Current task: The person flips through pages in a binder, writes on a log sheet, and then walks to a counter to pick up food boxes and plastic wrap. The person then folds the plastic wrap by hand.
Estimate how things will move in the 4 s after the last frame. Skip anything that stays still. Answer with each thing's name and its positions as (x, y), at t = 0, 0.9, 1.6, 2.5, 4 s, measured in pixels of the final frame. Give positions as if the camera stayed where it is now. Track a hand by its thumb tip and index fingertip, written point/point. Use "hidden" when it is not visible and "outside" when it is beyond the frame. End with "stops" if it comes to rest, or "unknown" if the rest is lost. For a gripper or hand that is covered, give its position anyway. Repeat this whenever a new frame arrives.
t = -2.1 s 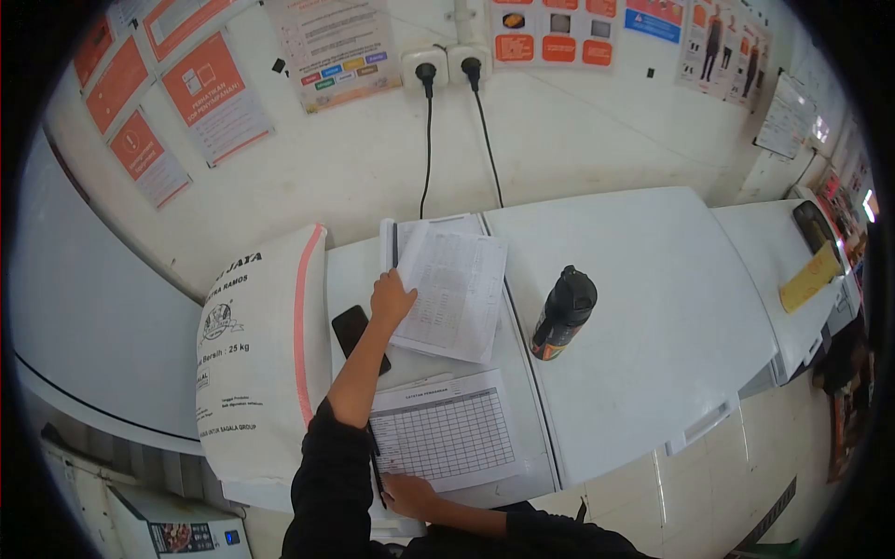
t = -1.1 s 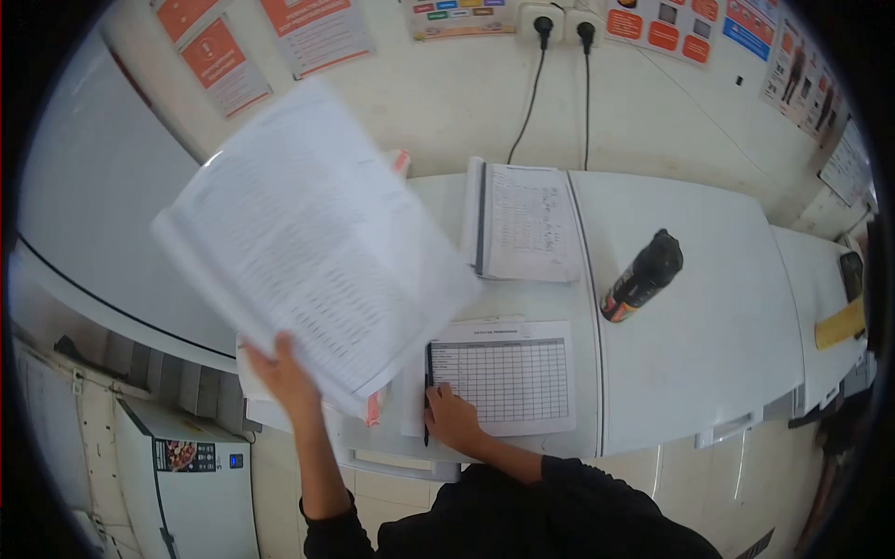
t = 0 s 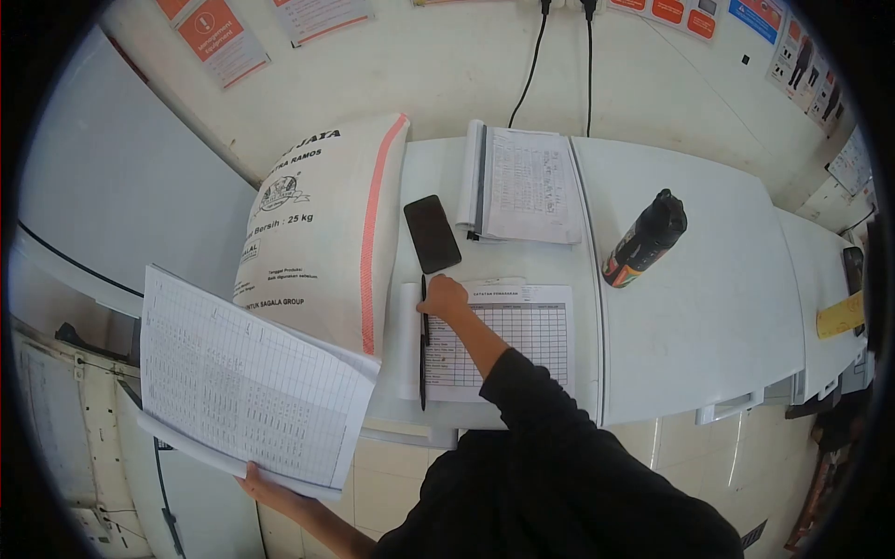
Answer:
white log booklet with folded-back pages: (252, 384) (325, 373) (486, 362) (511, 336) (511, 336)
blue-backed binder with handwritten log sheet: (523, 186) (524, 183) (597, 91) (706, 323) (700, 325)
gray-bordered form booklet with folded-back pages: hidden hidden (510, 178) (524, 172) (514, 318)
black pen: (424, 305) (495, 198) (704, 109) (677, 382) (490, 187)
left hand: (247, 465)/(236, 450) (307, 455)/(289, 437) (448, 398)/(434, 377) (474, 185)/(450, 171) (493, 367)/(500, 343)
right hand: (416, 309)/(437, 288) (468, 222)/(503, 204) (713, 115)/(709, 124) (669, 384)/(682, 366) (488, 198)/(499, 191)

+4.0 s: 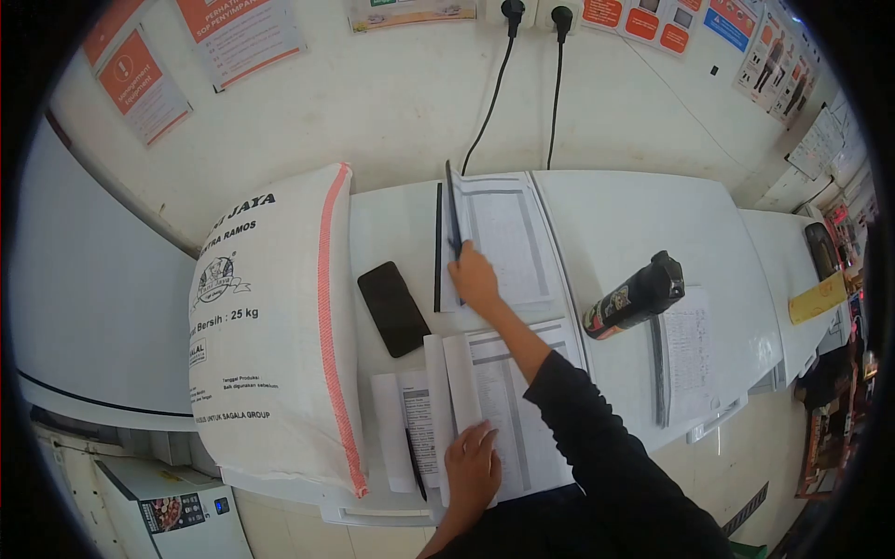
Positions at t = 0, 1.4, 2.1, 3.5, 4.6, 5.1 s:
gray-bordered form booklet with folded-back pages: (506, 408) (566, 417) stops
black-spined binder with clear cover and gray-bordered forms: (501, 245) (475, 423) (436, 431) (512, 443) (525, 448) (517, 446)
black pen: (453, 247) (557, 480) (543, 465) (614, 480) (607, 487) (598, 481)
left hand: (488, 453)/(492, 430) (496, 490)/(453, 464) (407, 512)/(395, 493) (472, 500)/(428, 473) (525, 486)/(488, 441) (517, 463)/(482, 423)
right hand: (453, 263)/(465, 253) (534, 491)/(537, 470) (520, 468)/(519, 461) (584, 476)/(592, 462) (563, 494)/(574, 469) (583, 486)/(567, 470)

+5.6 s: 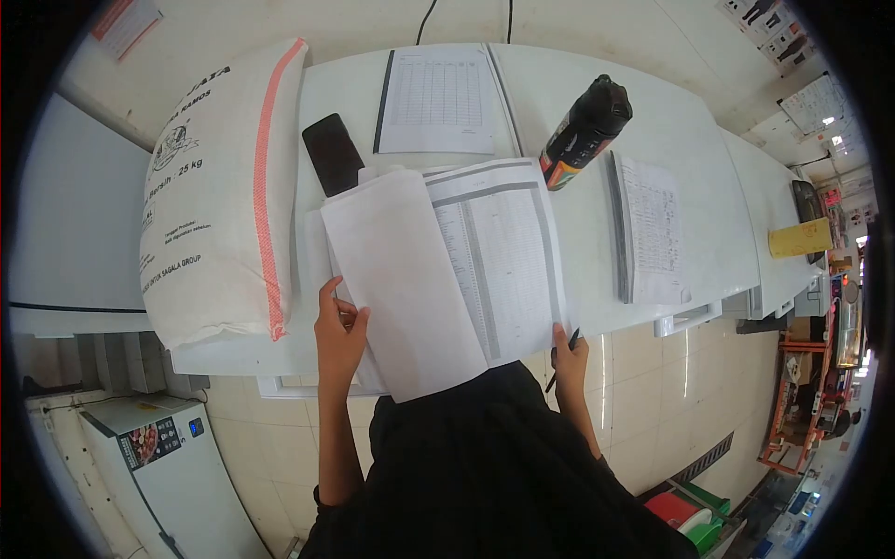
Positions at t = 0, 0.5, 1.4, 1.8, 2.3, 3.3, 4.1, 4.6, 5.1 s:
black-spined binder with clear cover and gray-bordered forms: (450, 277) (453, 277) (434, 271) (444, 276) (438, 265) (442, 268) (443, 253) stops
black pen: (564, 359) (568, 358) (511, 340) (452, 376) (551, 283) (531, 321) (552, 309) (549, 307) (543, 292)
left hand: (365, 313)/(341, 279) (361, 303)/(325, 269) (338, 301)/(341, 281) (399, 301)/(384, 277) (367, 304)/(365, 292) (459, 237)/(453, 205) (423, 192)/(411, 160) (437, 196)/(412, 155) (430, 198)/(411, 158)
right hand: (559, 324)/(558, 341) (548, 324)/(555, 326) (472, 340)/(492, 305) (422, 389)/(430, 369) (515, 290)/(531, 285) (531, 299)/(534, 291) (547, 276)/(536, 282) (539, 274)/(537, 292) (535, 261)/(530, 285)

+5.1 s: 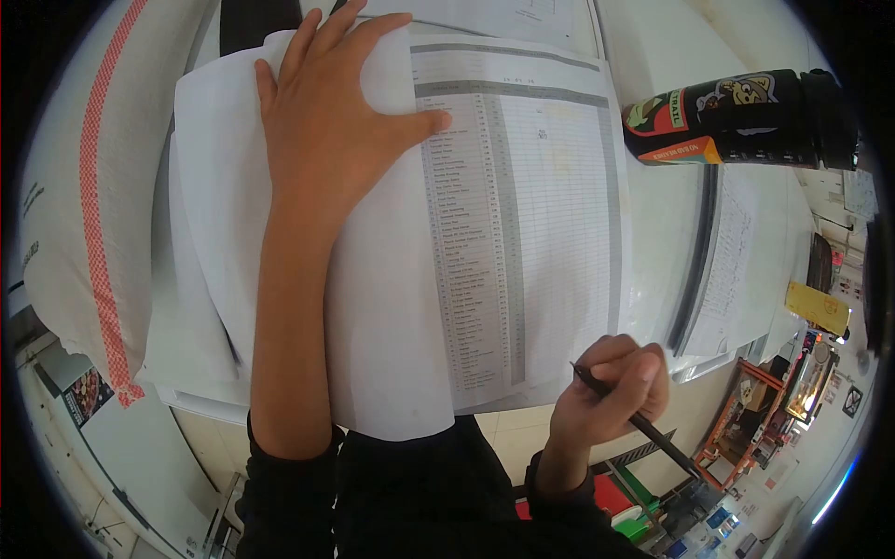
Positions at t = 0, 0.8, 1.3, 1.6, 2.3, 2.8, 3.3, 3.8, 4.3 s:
black pen: (636, 419) (637, 274) (650, 280) (646, 269) stops
left hand: (427, 113)/(406, 23) (443, 140)/(463, 42) (444, 222)/(499, 127) stops
right hand: (645, 347)/(607, 377) (569, 215)/(584, 252) (593, 214)/(602, 251) (574, 220)/(587, 253) (579, 215)/(591, 251) (566, 214)/(582, 251) stops

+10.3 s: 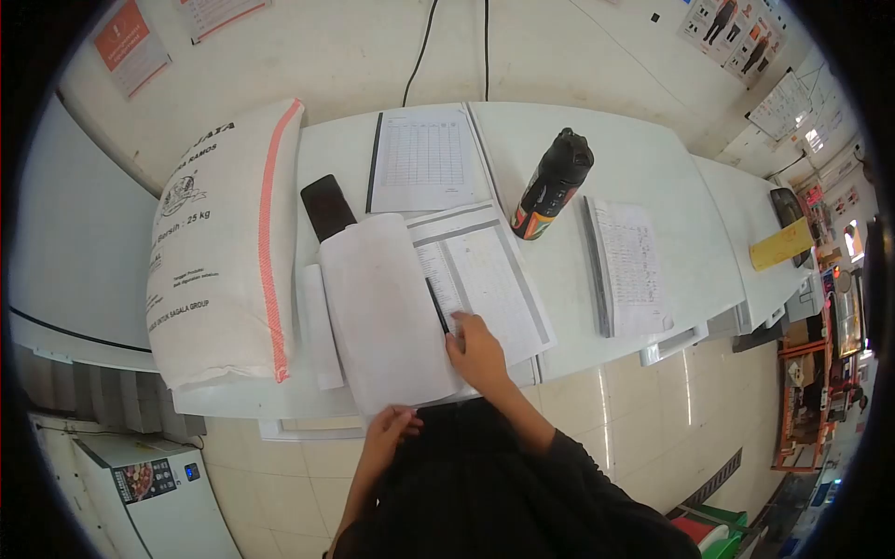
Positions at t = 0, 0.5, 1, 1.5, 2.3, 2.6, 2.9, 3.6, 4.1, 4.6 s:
blue-backed binder with handwritten log sheet: (626, 268) (626, 268) (626, 268) (633, 281) (622, 279) (622, 279) (622, 279) (622, 279) (636, 259) (619, 227)
black-spined binder with clear cover and gray-bordered forms: (429, 305) (432, 311) (470, 300) (474, 305) (473, 296) stops
black pen: hidden hidden (370, 360) (370, 360) (360, 359) (360, 362) (360, 364) (668, 384) (673, 310) (692, 237)
left hand: (404, 413)/(407, 412) (391, 410)/(392, 406) (489, 385)/(479, 345) (479, 383)/(474, 351) (368, 356)/(362, 352) (369, 368)/(364, 338) (368, 373)/(358, 349) (582, 358)/(581, 336) (621, 275)/(620, 248) (603, 200)/(599, 194)
right hand: (457, 332)/(459, 317) (457, 357)/(451, 338) (538, 339)/(536, 320) (613, 338)/(619, 311) (479, 388)/(468, 371) (453, 398)/(436, 388) (427, 396)/(416, 387) (656, 365)/(655, 349) (649, 308)/(663, 291) (684, 232)/(673, 223)

